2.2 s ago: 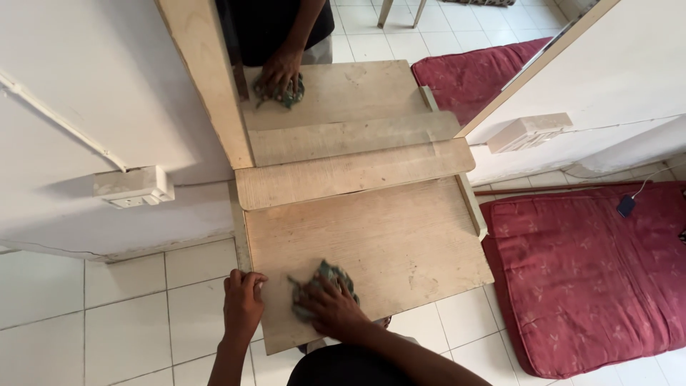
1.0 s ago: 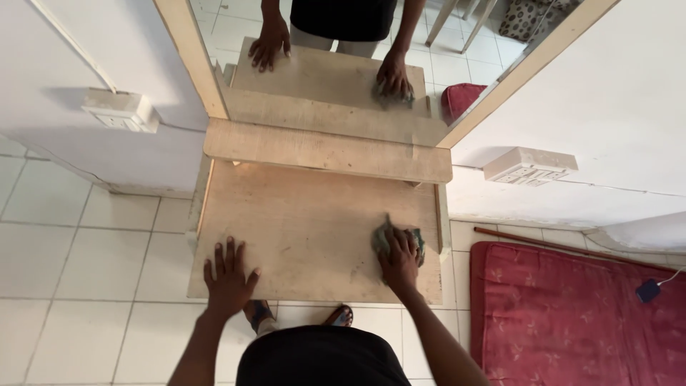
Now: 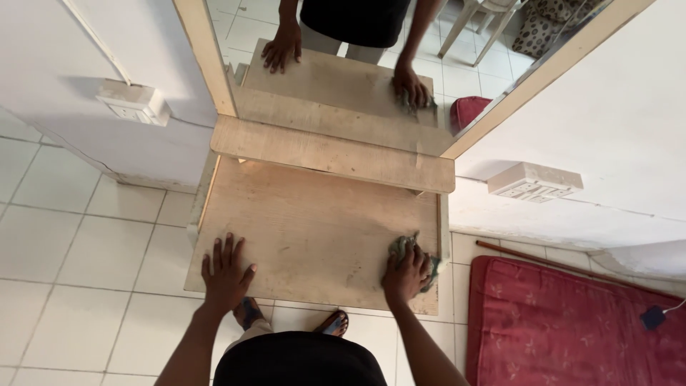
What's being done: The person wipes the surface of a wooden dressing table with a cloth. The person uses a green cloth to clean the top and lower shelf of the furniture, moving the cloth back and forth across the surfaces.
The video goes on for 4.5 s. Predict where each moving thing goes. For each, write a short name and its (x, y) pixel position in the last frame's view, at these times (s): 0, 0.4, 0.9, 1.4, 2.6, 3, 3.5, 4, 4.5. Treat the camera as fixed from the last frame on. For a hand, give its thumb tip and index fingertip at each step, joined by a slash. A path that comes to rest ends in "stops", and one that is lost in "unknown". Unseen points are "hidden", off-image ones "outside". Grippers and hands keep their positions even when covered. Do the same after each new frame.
green cleaning cloth: (413, 264) (276, 268) (375, 272) (267, 253) (369, 276) (359, 278) (364, 248) (391, 252) (300, 238)
left hand: (254, 268)/(240, 240) (250, 264)/(236, 235) (246, 266)/(238, 215) (235, 277)/(242, 215) (232, 282)/(241, 218) (232, 282)/(240, 218) (253, 279)/(238, 217) (261, 272)/(240, 216) (268, 277)/(250, 223)
right hand: (388, 256)/(405, 242) (266, 290)/(263, 266) (355, 265)/(374, 253) (247, 268)/(249, 244) (348, 276)/(364, 258) (338, 297)/(339, 272) (346, 269)/(356, 236) (370, 262)/(380, 240) (282, 237)/(292, 221)

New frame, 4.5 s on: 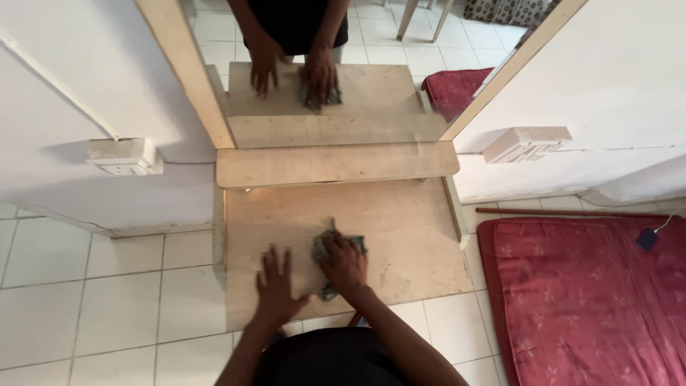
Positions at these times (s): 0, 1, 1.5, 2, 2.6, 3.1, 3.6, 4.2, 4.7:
green cleaning cloth: (339, 254) (280, 231) (272, 272) (346, 215) (313, 270) (359, 219) (304, 281) (376, 229) (288, 285)
left hand: (316, 298)/(286, 250) (298, 244)/(290, 212) (286, 287)/(271, 249) (359, 226)/(356, 193) (330, 281)/(318, 248) (371, 224)/(361, 196) (319, 295)/(307, 262) (390, 239)/(382, 207) (313, 293)/(295, 262)
right hand: (322, 257)/(327, 239) (381, 288)/(385, 283) (409, 284)/(425, 273) (408, 285)/(426, 275) (410, 285)/(426, 276) (414, 284)/(430, 268) (421, 257)/(427, 237) stops

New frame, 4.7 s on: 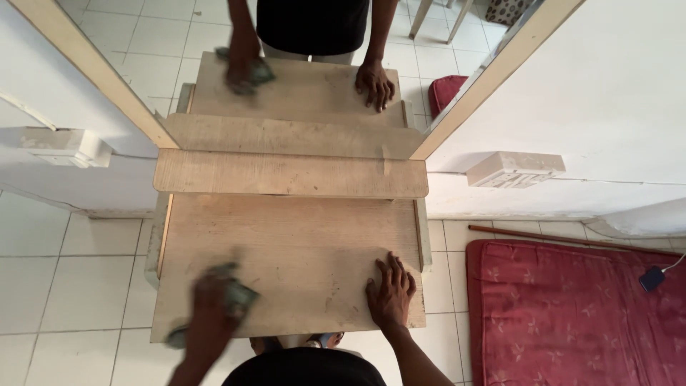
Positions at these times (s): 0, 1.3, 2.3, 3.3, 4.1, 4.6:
green cleaning cloth: (219, 300) (193, 272) (252, 302) (286, 302) (298, 243) (241, 276)
left hand: (246, 310)/(230, 276) (217, 279)/(196, 247) (268, 321)/(269, 285) (291, 318)/(304, 285) (327, 258)/(321, 231) (268, 294)/(271, 267)

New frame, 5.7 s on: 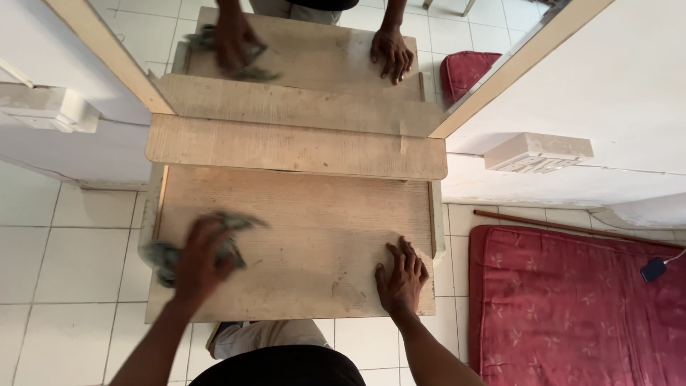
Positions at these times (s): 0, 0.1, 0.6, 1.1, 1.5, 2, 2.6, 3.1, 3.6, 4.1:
green cleaning cloth: (200, 248) (188, 239) (353, 226) (204, 230) (221, 208) (356, 265) (196, 213) (339, 229) (204, 247) (240, 208)
left hand: (237, 257)/(234, 231) (227, 235)/(219, 213) (376, 241)/(373, 214) (239, 229)/(233, 205) (252, 195)/(235, 177) (367, 289)/(376, 264) (229, 199)/(213, 183) (356, 249)/(358, 224) (227, 263)/(231, 236) (277, 200)/(261, 175)

